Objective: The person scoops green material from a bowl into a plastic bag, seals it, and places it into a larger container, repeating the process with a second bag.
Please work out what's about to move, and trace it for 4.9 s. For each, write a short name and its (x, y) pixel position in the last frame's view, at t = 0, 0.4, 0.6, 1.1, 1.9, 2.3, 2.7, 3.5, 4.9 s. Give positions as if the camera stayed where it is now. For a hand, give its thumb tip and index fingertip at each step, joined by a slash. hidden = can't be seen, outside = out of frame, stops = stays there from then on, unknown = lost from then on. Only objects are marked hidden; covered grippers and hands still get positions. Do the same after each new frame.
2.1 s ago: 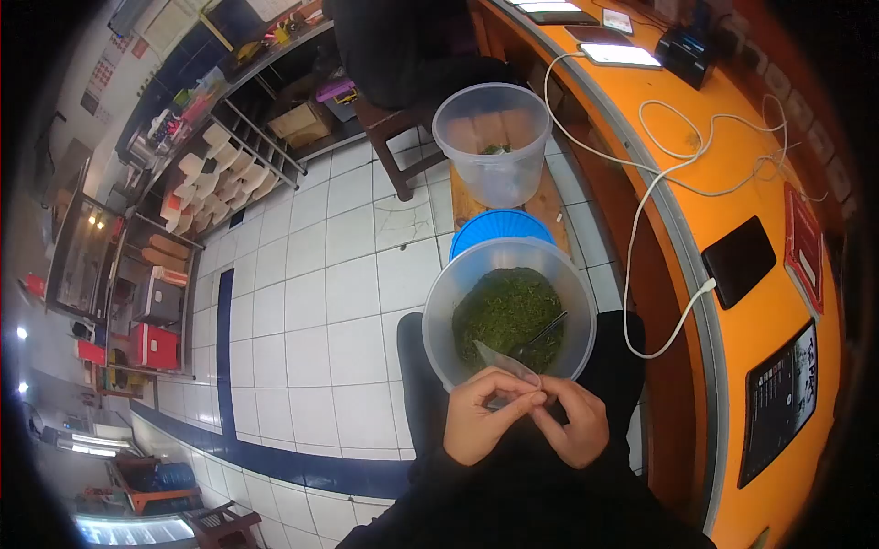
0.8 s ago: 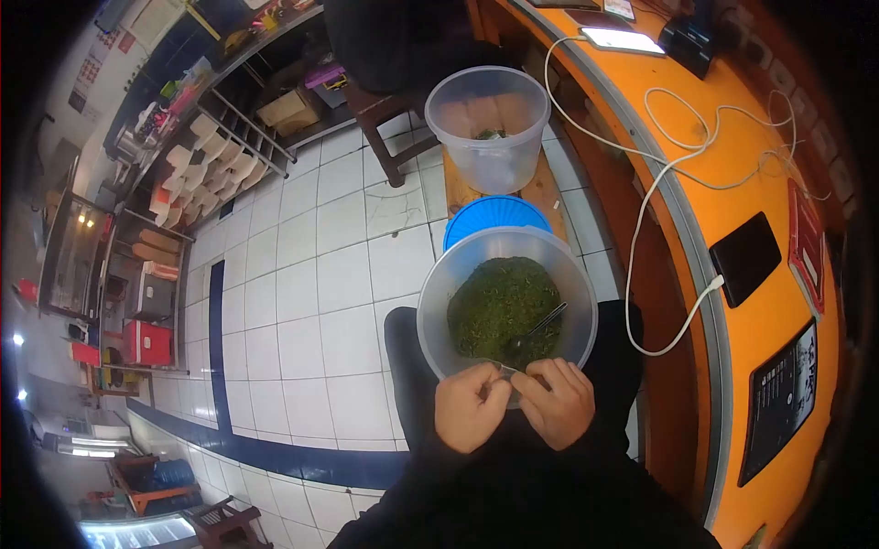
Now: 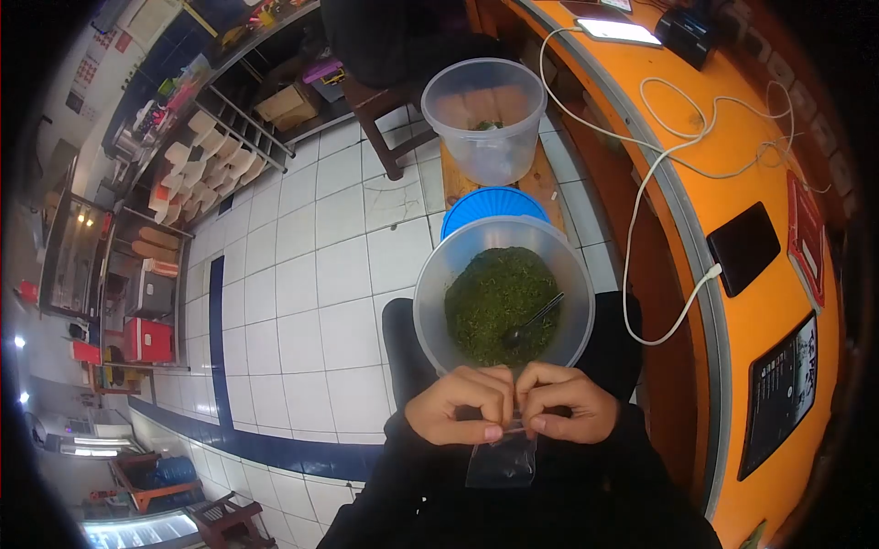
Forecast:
small clear zip bag: (501, 456) (480, 456) (482, 446) (478, 420) (405, 394) (397, 396) (401, 394) (409, 390) (414, 374)
black spoon: (536, 320) (536, 320) (536, 320) (536, 320) (523, 329) (522, 330) (512, 309) (512, 319) (520, 307)
left hand: (499, 438)/(481, 435) (507, 430)/(496, 426) (501, 436)/(499, 429) (489, 427)/(489, 392) (435, 395)/(419, 379) (425, 398)/(407, 385) (426, 395)/(411, 384) (436, 393)/(420, 377) (442, 377)/(422, 360)
right hand: (530, 425)/(530, 427) (518, 458)/(507, 448) (498, 467)/(495, 456) (468, 438)/(474, 430) (543, 305)/(545, 299) (545, 308)/(542, 299) (538, 292)/(534, 281) (521, 305)/(516, 300) (531, 291)/(534, 288)

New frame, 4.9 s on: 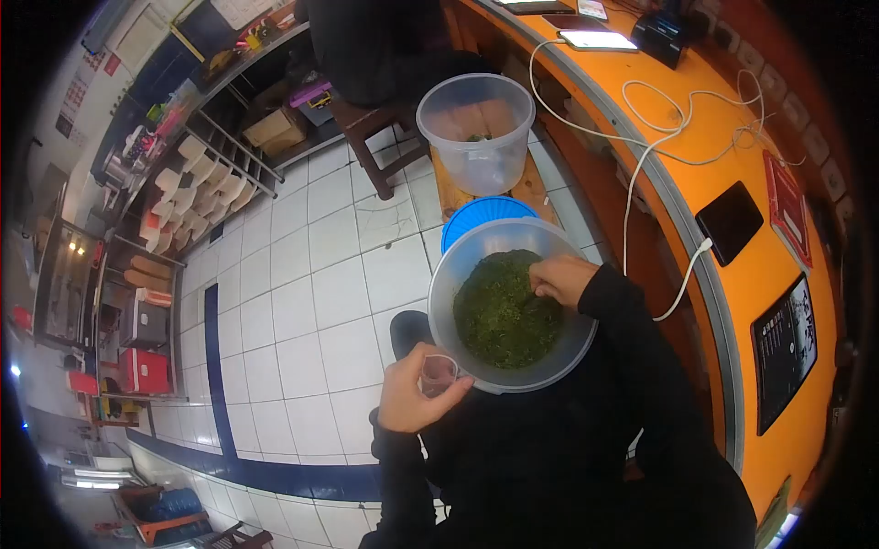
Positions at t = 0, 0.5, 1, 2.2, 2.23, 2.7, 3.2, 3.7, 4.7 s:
small clear zip bag: (438, 373) (449, 363) (453, 363) (433, 317) (420, 317) (498, 332) (503, 338) (504, 339) (472, 338)
black spoon: (530, 302) (533, 306) (537, 305) (532, 271) (536, 268) hidden hidden hidden hidden
left hand: (466, 373)/(445, 358) (479, 365)/(457, 351) (483, 367)/(460, 347) (464, 318)/(445, 301) (465, 322)/(446, 305) (528, 343)/(502, 313) (486, 331)/(489, 313) (482, 325)/(483, 317) (437, 333)/(438, 330)
right hand: (538, 287)/(541, 284) (542, 290)/(545, 286) (545, 292)/(549, 287) (566, 282)/(561, 266) (569, 282)/(564, 263) (524, 343)/(523, 320) (535, 332)/(538, 321) (531, 335)/(534, 321) (513, 335)/(519, 325)

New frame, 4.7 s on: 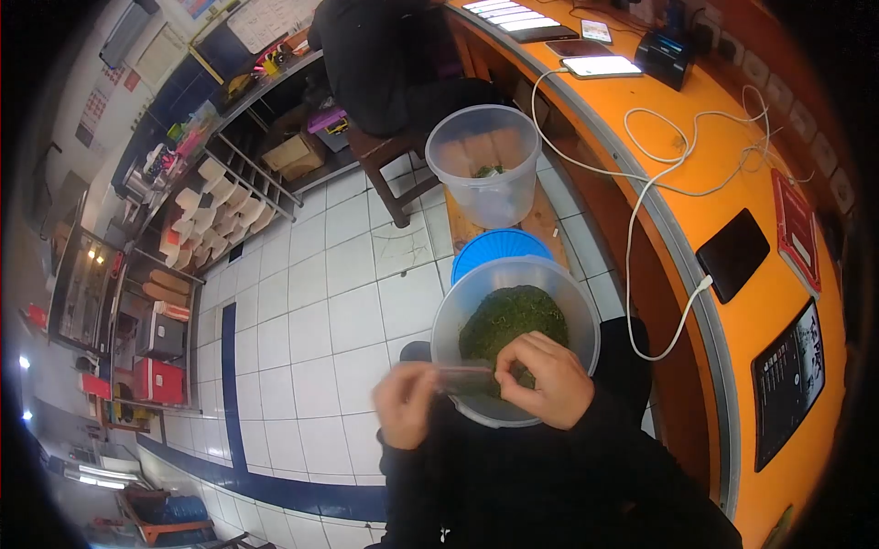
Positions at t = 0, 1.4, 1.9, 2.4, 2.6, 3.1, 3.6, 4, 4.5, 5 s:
small clear zip bag: hidden (518, 276) (518, 276) (518, 276) (518, 276) (518, 276) (518, 276) (518, 276) (515, 276) (486, 279)
left hand: (433, 371)/(435, 368) (487, 285)/(478, 275) (485, 277)/(485, 276) (490, 283)/(486, 272) (494, 283)/(488, 270) (493, 282)/(488, 269) (499, 282)/(488, 272) (496, 280)/(487, 271) (495, 278)/(485, 272) (466, 277)/(467, 280)
right hand: (504, 377)/(509, 367) (608, 336)/(606, 353) (555, 275)/(555, 273) (543, 279)/(548, 273) stops

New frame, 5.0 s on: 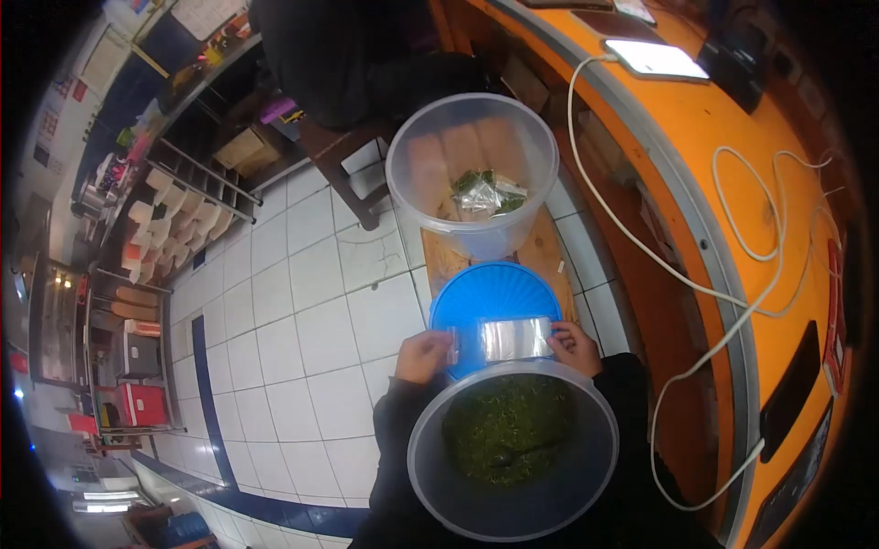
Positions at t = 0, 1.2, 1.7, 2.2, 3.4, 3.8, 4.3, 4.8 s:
black spoon: hidden (542, 495) (542, 495) (542, 495) (542, 495) (542, 495) (542, 495) (523, 489)
small clear zip bag: (474, 343) outside (510, 548) outside outside outside outside (429, 527)
left hand: (449, 337)/(450, 337) outside outside/(528, 548) (514, 536)/(509, 536) outside outside outside (464, 518)/(449, 498)
right hand: (549, 338)/(553, 325) outside (541, 548)/outside outside outside outside outside (533, 465)/(539, 448)

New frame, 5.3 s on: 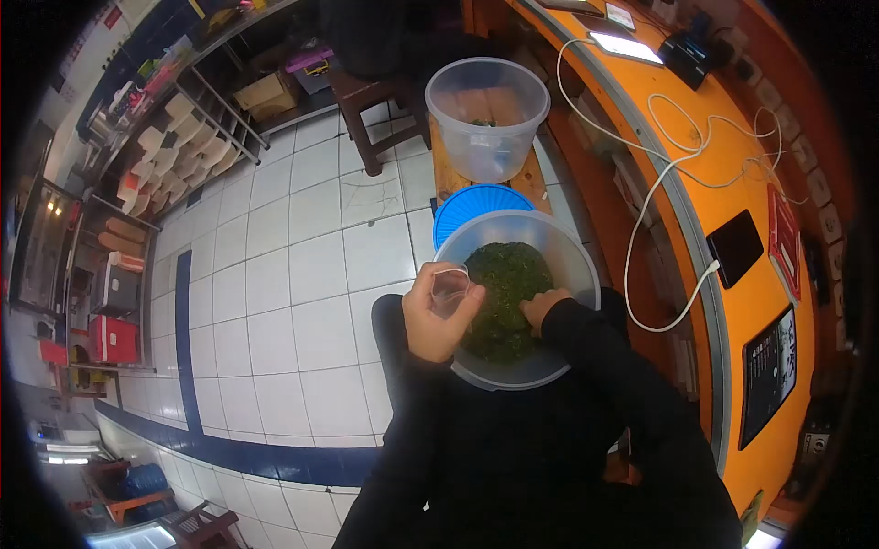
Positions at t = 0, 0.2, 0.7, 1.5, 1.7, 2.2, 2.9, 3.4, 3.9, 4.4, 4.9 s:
black spoon: (514, 336) (512, 335) (516, 320) (522, 293) (530, 286) (549, 274) (542, 272) hidden hidden hidden hidden
small clear zip bag: (449, 290) (446, 290) (451, 291) (452, 302) (447, 319) (477, 309) (419, 308) (511, 333) (516, 343) (534, 347) (505, 333)
left hand: (479, 285)/(462, 273) (475, 286)/(458, 273) (481, 286)/(462, 272) (483, 298)/(463, 279) (479, 321)/(459, 300) (498, 322)/(472, 301) (455, 303)/(434, 285) (536, 342)/(516, 309) (497, 330)/(497, 320) (513, 332)/(509, 326) (479, 319)/(480, 314)
right hand: (535, 315)/(531, 307) (531, 318)/(529, 315) (511, 295)/(512, 295) (544, 278)/(543, 277) (554, 276)/(552, 274) (594, 267)/(586, 259) (614, 285)/(612, 265) (538, 350)/(540, 327) (542, 349)/(543, 336) (533, 338)/(541, 322) (538, 333)/(544, 323)

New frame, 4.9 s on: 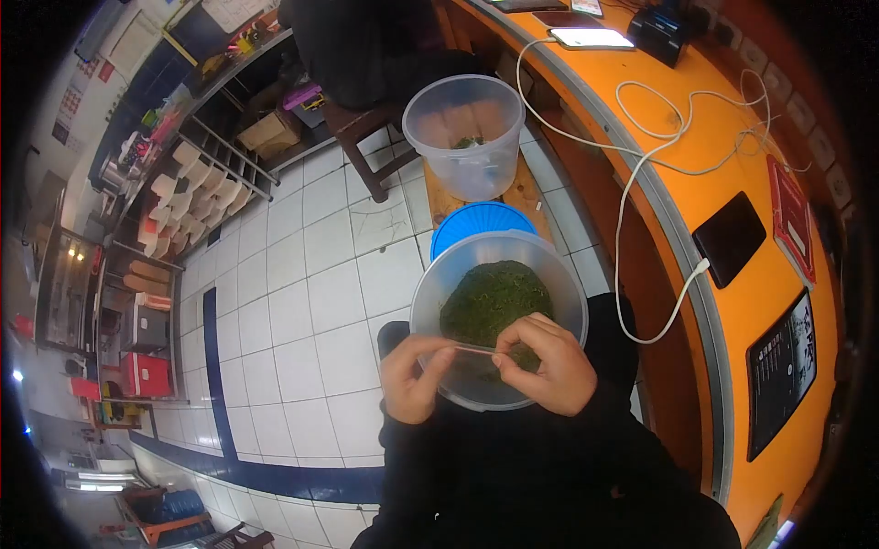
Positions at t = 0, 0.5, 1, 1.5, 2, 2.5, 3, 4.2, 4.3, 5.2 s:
small clear zip bag: (472, 360) (358, 299) hidden hidden hidden hidden hidden hidden hidden hidden
small clear zip bag: hidden hidden (499, 248) (499, 248) (499, 248) (499, 248) (499, 248) (497, 250) (494, 251) (384, 308)
left hand: (449, 347)/(451, 342) (332, 285)/(333, 281) (379, 162)/(383, 165) (463, 260)/(458, 257) (473, 262)/(469, 256) (477, 257)/(474, 259) (480, 257)/(475, 261) (475, 250)/(462, 256) (473, 250)/(461, 255) (373, 310)/(362, 296)
right hand: (502, 359)/(508, 349) (583, 351)/(591, 348) (581, 326)/(583, 332) (532, 260)/(531, 255) (528, 256)/(528, 244) (528, 259)/(529, 245) (529, 259)/(528, 247) (530, 258)/(528, 246) (529, 259)/(527, 247) (586, 327)/(591, 309)

